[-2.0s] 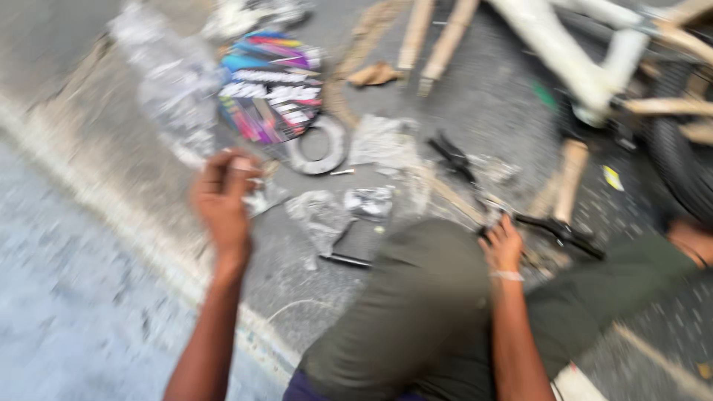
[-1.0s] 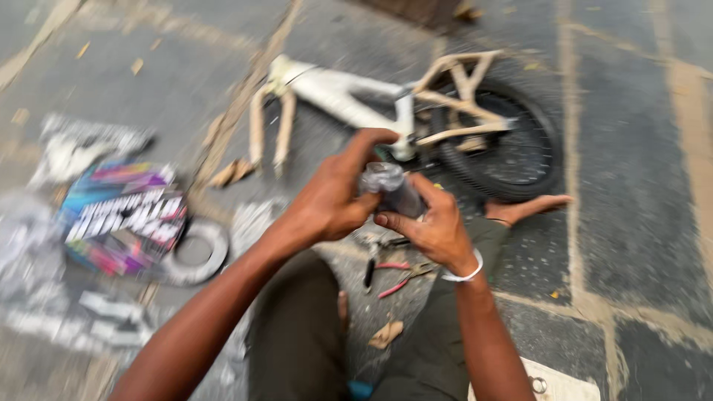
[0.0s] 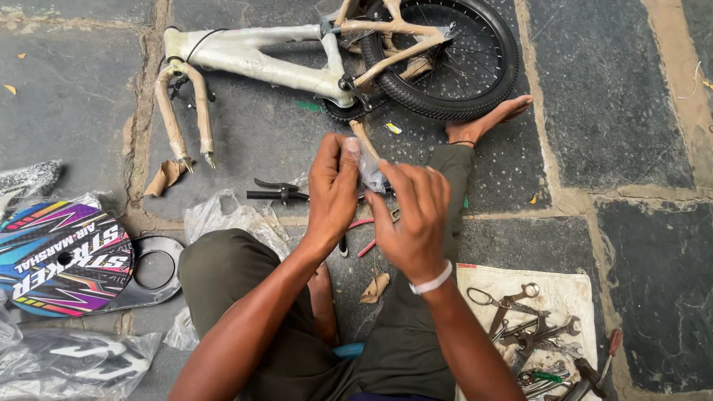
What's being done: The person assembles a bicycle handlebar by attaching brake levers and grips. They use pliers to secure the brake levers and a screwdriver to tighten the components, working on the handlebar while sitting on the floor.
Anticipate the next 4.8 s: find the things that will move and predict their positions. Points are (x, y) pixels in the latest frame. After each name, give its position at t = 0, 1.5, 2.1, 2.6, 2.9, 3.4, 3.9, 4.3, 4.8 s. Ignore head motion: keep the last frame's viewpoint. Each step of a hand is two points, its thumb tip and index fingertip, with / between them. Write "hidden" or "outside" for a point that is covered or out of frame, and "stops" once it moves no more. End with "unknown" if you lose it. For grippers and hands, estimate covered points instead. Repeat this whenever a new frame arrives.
black handlebar with brake levers: (343, 199) (343, 199) (343, 199) (343, 199) (343, 199) (342, 197) (285, 274) (309, 364) (317, 374)
small clear plastic bag: (370, 173) (342, 220) (315, 237) (199, 188) outside hidden hidden hidden hidden
black and grey handlebar grip: hidden hidden hidden (323, 225) (315, 226) (413, 282) (469, 246) (461, 289) (502, 343)
left hand: (354, 145)/(355, 158) (303, 183)/(322, 178) (294, 229)/(290, 228) (155, 201)/(143, 191) (197, 228)/(197, 221) (344, 183)/(348, 193) (290, 291)/(288, 276) (324, 390)/(308, 364) (410, 340)/(406, 333)
right hand: (372, 194)/(387, 173) (364, 206)/(363, 218) (340, 233)/(335, 235) (348, 242)/(345, 242) (318, 244)/(321, 220) (411, 281)/(408, 272) (452, 247)/(447, 234) (430, 292)/(433, 286) (496, 354)/(483, 334)

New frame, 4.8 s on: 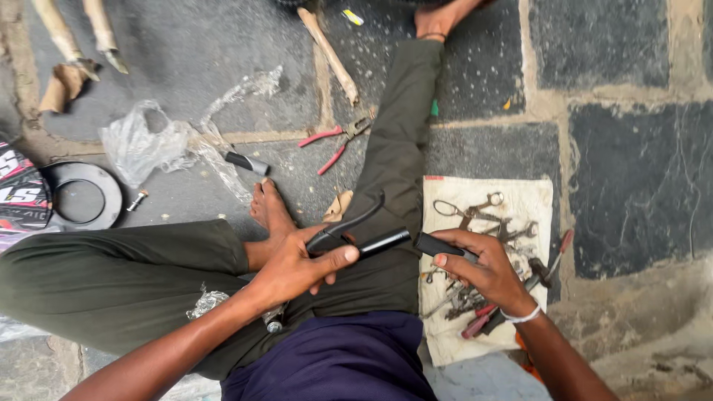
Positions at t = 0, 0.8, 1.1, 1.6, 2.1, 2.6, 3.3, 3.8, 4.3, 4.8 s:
black handlebar with brake levers: (258, 292) (275, 303) (273, 305) (273, 300) (268, 291) (258, 308) (260, 297) (257, 297) (224, 306) (144, 263)
black and grey handlebar grip: (448, 248) (456, 255) (445, 255) (425, 246) (402, 211) (413, 253) (412, 233) (398, 230) (378, 211) (337, 127)
left hand: (353, 252)/(354, 246) (374, 281)/(371, 279) (377, 285)/(370, 281) (369, 269)/(363, 272) (340, 243)/(338, 254) (365, 274)/(359, 270) (356, 266)/(352, 267) (350, 255)/(347, 259) (314, 265)/(306, 257) (244, 204)/(222, 213)
right hand: (441, 259)/(432, 241) (447, 273)/(429, 252) (435, 276)/(418, 257) (416, 240)/(400, 248) (412, 219)/(396, 190) (430, 256)/(420, 240) (417, 258)/(396, 217) (422, 233)/(410, 212) (370, 132)/(370, 124) (347, 123)/(340, 129)

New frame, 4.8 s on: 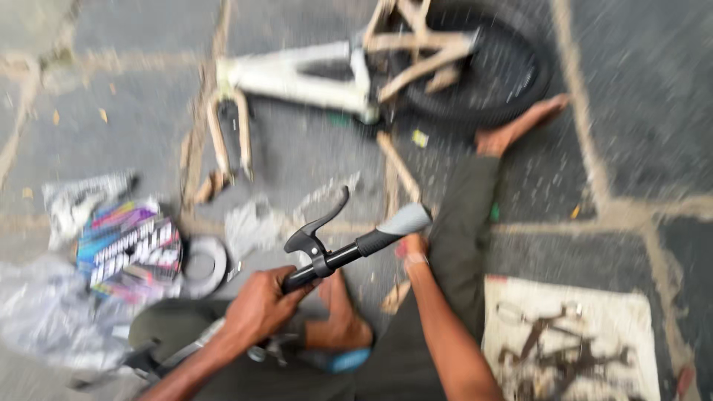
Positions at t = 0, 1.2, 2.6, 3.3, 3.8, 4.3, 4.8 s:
black handlebar with brake levers: (232, 323) (258, 244) (262, 260) (260, 266) (283, 262) (285, 199) (252, 190)
black and grey handlebar grip: (392, 229) (422, 237) (407, 252) (394, 252) (402, 279) (408, 219) (304, 217)
pink-handled pliers: (403, 247) (467, 263) (606, 352) (701, 358) (497, 249) (507, 198) (396, 226)
left hand: (310, 286)/(293, 292) (327, 247)/(322, 239) (338, 264)/(330, 261) (337, 263)/(329, 261) (341, 278)/(338, 274) (159, 224)/(163, 211) (193, 161)/(216, 183)
right hand: (408, 224)/(401, 229) (452, 296)/(470, 276) (530, 326)/(552, 336) (578, 319)/(590, 336) (437, 292)/(450, 287) (435, 219)/(447, 210) (371, 221)/(388, 225)

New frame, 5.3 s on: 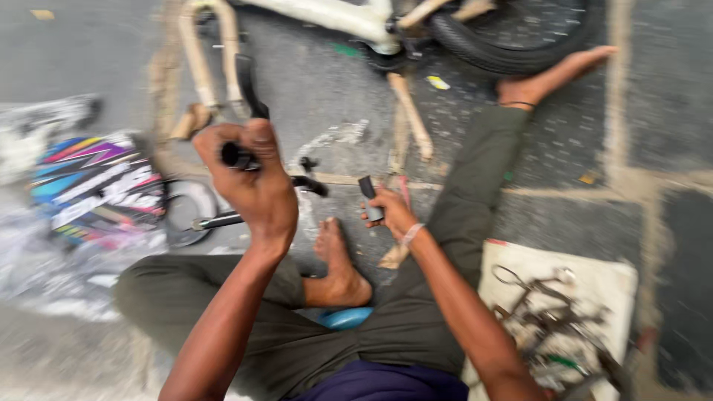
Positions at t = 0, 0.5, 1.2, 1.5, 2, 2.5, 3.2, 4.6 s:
black handlebar with brake levers: (273, 178) (318, 208) (316, 204) (304, 203) (310, 197) (287, 192) (297, 168) (321, 186)
black and grey handlebar grip: (221, 221) (263, 233) (305, 246) (301, 244) (294, 240) (264, 231) (210, 214) (246, 216)
black and grey handlebar grip: (371, 198) (465, 225) (456, 206) (433, 207) (423, 191) (347, 137) (307, 83) (345, 109)
pink-handled pliers: (401, 187) (401, 187) (401, 187) (401, 187) (401, 187) (401, 187) (421, 157) (446, 34)
left hand: (268, 129)/(258, 149) (396, 179)/(361, 188) (422, 181)/(401, 195) (406, 174)/(387, 195) (412, 182)/(393, 188) (362, 154)/(333, 125) (357, 72)/(322, 101) (387, 110)/(354, 118)
right hand: (368, 198)/(364, 193) (452, 245)/(456, 212) (427, 223)/(442, 197) (430, 236)/(433, 198) (408, 211)/(405, 177) (421, 110)/(419, 97) (421, 153)/(412, 148) (457, 86)/(453, 62)

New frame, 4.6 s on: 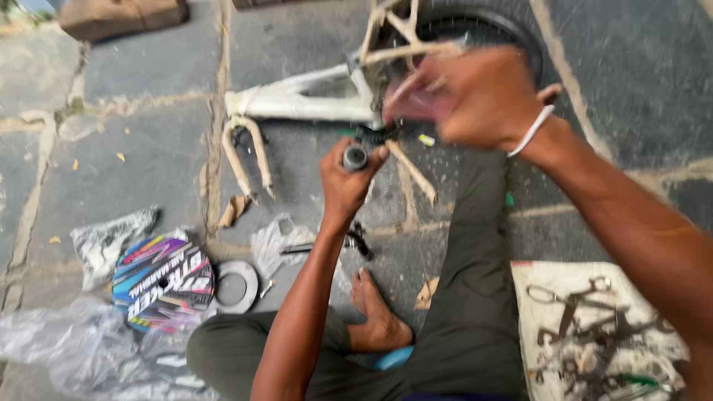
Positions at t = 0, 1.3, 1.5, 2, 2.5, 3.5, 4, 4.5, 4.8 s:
black handlebar with brake levers: (348, 217) (344, 227) (343, 226) (342, 229) (341, 237) (340, 234) (355, 232) stops
black and grey handlebar grip: (354, 158) (358, 174) (356, 169) (340, 178) (340, 182) (334, 200) (377, 189) (384, 189) (373, 188)
pink-handled pliers: (414, 98) (388, 158) (446, 124) (376, 166) (372, 188) (407, 170) (583, 140) (516, 164) (566, 199)
left hand: (384, 152)/(362, 163) (388, 167)/(370, 163) (385, 169)/(361, 174) (370, 179)/(358, 178) (372, 185)/(355, 184) (353, 220)/(331, 204) (365, 219)/(355, 211) (368, 219)/(360, 211) (372, 216)/(354, 202)
right hand: (423, 121)/(415, 108) (439, 163)/(438, 142) (429, 165)/(430, 144) (407, 184)/(423, 164) (403, 180)/(410, 150) (394, 217)/(395, 216) (468, 179)/(472, 161) (452, 182)/(460, 180) (536, 237)/(562, 235)

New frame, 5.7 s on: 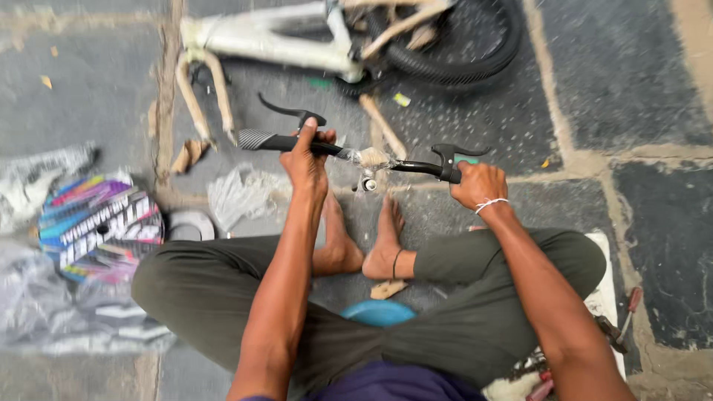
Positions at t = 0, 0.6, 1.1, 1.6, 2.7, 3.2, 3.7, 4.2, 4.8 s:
black handlebar with brake levers: (372, 157) (356, 190) (358, 188) (359, 185) (353, 192) (359, 189) (352, 173) (292, 255) (376, 258)
black and grey handlebar grip: (472, 178) (441, 190) (444, 186) (441, 184) (445, 191) (444, 191) (469, 168) (404, 169) (456, 231)
black and grey handlebar grip: (267, 141) (276, 189) (277, 192) (277, 187) (275, 193) (276, 190) (230, 188) (258, 236) (291, 293)
left hand: (308, 122)/(309, 128) (301, 157)/(307, 168) (297, 161)/(301, 164) (244, 161)/(261, 172) (380, 158)/(373, 154) (419, 155)/(412, 170) (335, 181)/(336, 177) (288, 220)/(310, 208) (399, 251)/(391, 245)
right hand: (456, 183)/(460, 172) (432, 194)/(435, 184) (433, 192)/(436, 184) (433, 192)/(438, 184) (430, 193)/(434, 183) (433, 195)/(434, 184) (472, 178)/(472, 169) (585, 271)/(596, 270) (496, 313)/(509, 317)

